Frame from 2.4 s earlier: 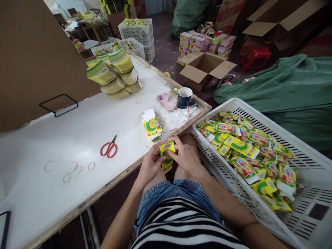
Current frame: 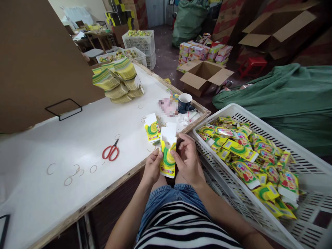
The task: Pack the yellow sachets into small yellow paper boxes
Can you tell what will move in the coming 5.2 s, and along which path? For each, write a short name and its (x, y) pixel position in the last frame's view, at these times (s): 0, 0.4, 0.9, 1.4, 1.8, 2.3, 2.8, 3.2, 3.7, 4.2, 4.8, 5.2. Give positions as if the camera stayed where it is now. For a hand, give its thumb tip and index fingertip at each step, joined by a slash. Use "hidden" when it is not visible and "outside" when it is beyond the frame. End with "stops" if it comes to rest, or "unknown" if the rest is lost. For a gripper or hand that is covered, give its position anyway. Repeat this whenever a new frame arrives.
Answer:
small yellow paper box: (168, 156) (171, 154) (173, 164) (173, 158) (174, 157) (194, 144) (241, 146) stops
small yellow paper box: (152, 129) (152, 129) (152, 129) (152, 129) (152, 129) (152, 129) (158, 133) (170, 156) (169, 155) (175, 167) (175, 160) (173, 159)
left hand: (165, 153)/(169, 150) (168, 155)/(160, 141) (170, 164)/(166, 147) (171, 159)/(171, 146) (173, 159)/(172, 145) (165, 143)/(161, 136) (156, 145)/(154, 149) (169, 162)/(172, 159) (168, 156)/(168, 150) (172, 167)/(169, 152) (173, 160)/(170, 148) (173, 160)/(171, 149)
right hand: (173, 150)/(176, 139) (175, 149)/(177, 140) (176, 151)/(175, 154) (174, 154)/(171, 145) (175, 154)/(173, 144) (202, 140)/(201, 137) (184, 145)/(182, 137) (169, 154)/(173, 144) (174, 153)/(174, 148) (178, 154)/(177, 159) (176, 157)/(174, 147) (175, 156)/(173, 147)

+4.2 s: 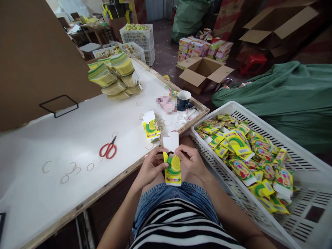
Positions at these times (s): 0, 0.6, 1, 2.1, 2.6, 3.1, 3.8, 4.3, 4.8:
small yellow paper box: (172, 165) (172, 158) (171, 157) hidden hidden hidden hidden hidden hidden
small yellow paper box: (150, 126) (150, 126) (150, 126) (150, 126) (150, 125) (151, 129) (154, 148) (159, 143) (165, 159)
left hand: (170, 165)/(167, 150) (171, 158)/(168, 146) (171, 159)/(169, 147) (146, 134)/(142, 132) (150, 135)/(147, 132) (153, 138)/(148, 128) (150, 152)/(160, 146) (160, 149)/(152, 141) (165, 163)/(159, 148)
right hand: (175, 152)/(175, 157) (173, 155)/(172, 145) (173, 154)/(171, 145) (196, 139)/(195, 134) (173, 136)/(170, 134) (159, 131)/(160, 130) (164, 149)/(165, 148) (166, 151)/(168, 155) (170, 152)/(166, 145)

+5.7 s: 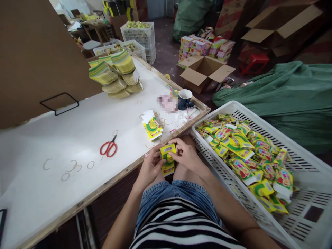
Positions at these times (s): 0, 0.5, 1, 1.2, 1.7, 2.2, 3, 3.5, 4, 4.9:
small yellow paper box: (168, 158) (169, 158) (215, 141) hidden hidden hidden hidden hidden hidden hidden
small yellow paper box: (151, 125) (151, 125) (151, 125) (151, 126) (165, 136) (163, 151) (166, 159) (166, 160) (167, 157) hidden
left hand: (168, 161)/(165, 146) (169, 159)/(165, 145) (158, 139)/(153, 128) (156, 138)/(156, 134) (161, 154)/(163, 148) (159, 151)/(166, 147) (164, 159)/(162, 145) (166, 159)/(164, 145) (167, 158)/(166, 143) (153, 139)/(154, 133)
right hand: (170, 154)/(168, 145) (171, 151)/(167, 144) (208, 136)/(210, 132) (187, 138)/(185, 137) (173, 140)/(171, 139) (169, 151)/(169, 147) (172, 152)/(169, 143) (175, 145)/(171, 142) (170, 153)/(169, 144) (195, 139)/(194, 138)

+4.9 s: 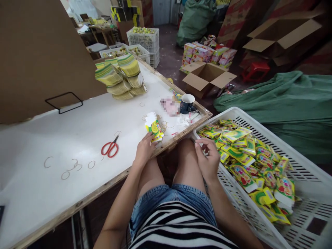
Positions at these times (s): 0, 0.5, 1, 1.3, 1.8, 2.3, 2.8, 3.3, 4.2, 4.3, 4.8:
small yellow paper box: (154, 129) (172, 143) (174, 153) (172, 153) (173, 153) (175, 168) (174, 163) (173, 163) hidden hidden hidden
small yellow paper box: hidden (154, 128) (154, 128) (154, 128) (154, 128) (154, 128) (154, 128) (154, 128) (154, 127) (162, 129) (177, 153)
left hand: (155, 141)/(156, 135) (167, 161)/(177, 157) (166, 154)/(172, 145) (171, 161)/(178, 151) (172, 157)/(162, 141) (172, 170)/(169, 149) (172, 166)/(172, 152) (173, 166)/(171, 151) (153, 138)/(157, 135) (155, 142)/(160, 137) (170, 157)/(171, 144)
right hand: (198, 143)/(197, 142) (181, 147)/(180, 145) (180, 156)/(181, 151) (176, 158)/(174, 152) (175, 157)/(178, 148) (179, 157)/(178, 158) (175, 160)/(174, 151) (175, 160)/(175, 150) (191, 147)/(187, 147) (188, 146)/(182, 145) (184, 154)/(184, 150)

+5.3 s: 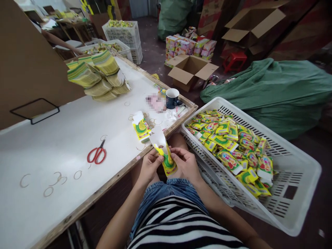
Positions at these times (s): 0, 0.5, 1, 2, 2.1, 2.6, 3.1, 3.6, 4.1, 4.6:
small yellow paper box: (165, 156) (166, 154) (169, 165) (167, 161) (166, 161) (222, 143) hidden hidden hidden hidden
small yellow paper box: (141, 127) (141, 127) (141, 127) (141, 127) (141, 127) (140, 125) (143, 132) (159, 156) (157, 158) (161, 162)
left hand: (164, 156)/(167, 148) (166, 156)/(155, 141) (169, 168)/(164, 145) (167, 162)/(165, 147) (168, 162)/(164, 148) (150, 141)/(145, 129) (143, 145)/(147, 139) (154, 155)/(158, 145) (151, 157)/(166, 154) (163, 164)/(170, 155)
right hand: (170, 155)/(168, 151) (169, 155)/(171, 144) (174, 153)/(172, 152) (170, 156)/(168, 147) (170, 155)/(167, 147) (205, 140)/(207, 136) (175, 143)/(169, 146) (167, 155)/(169, 149) (166, 157)/(169, 155) (167, 159)/(163, 149)

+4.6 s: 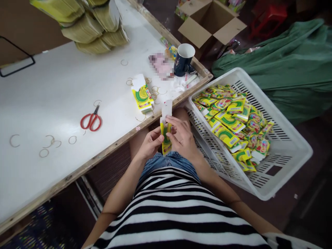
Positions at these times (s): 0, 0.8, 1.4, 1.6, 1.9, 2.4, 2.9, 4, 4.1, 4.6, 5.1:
small yellow paper box: (166, 134) (166, 132) (169, 143) (168, 140) (168, 137) (168, 135) (167, 134) (195, 118) (224, 108) hidden hidden
left hand: (165, 137)/(172, 128) (167, 134)/(164, 126) (168, 142)/(165, 130) (168, 141)/(163, 121) (167, 138)/(165, 127) (166, 135)/(164, 123) (167, 134)/(164, 121) (178, 126)/(174, 108) (171, 119)/(166, 104) (163, 116)/(159, 107) (165, 117)/(161, 109)
right hand: (169, 132)/(165, 120) (170, 129)/(171, 132) (173, 130)/(172, 134) (174, 129)/(171, 126) (172, 133)/(167, 126) (169, 131)/(168, 122) (170, 129)/(168, 120) (209, 110)/(204, 103) (232, 104)/(229, 97) (220, 113)/(223, 105) (262, 126)/(268, 125)

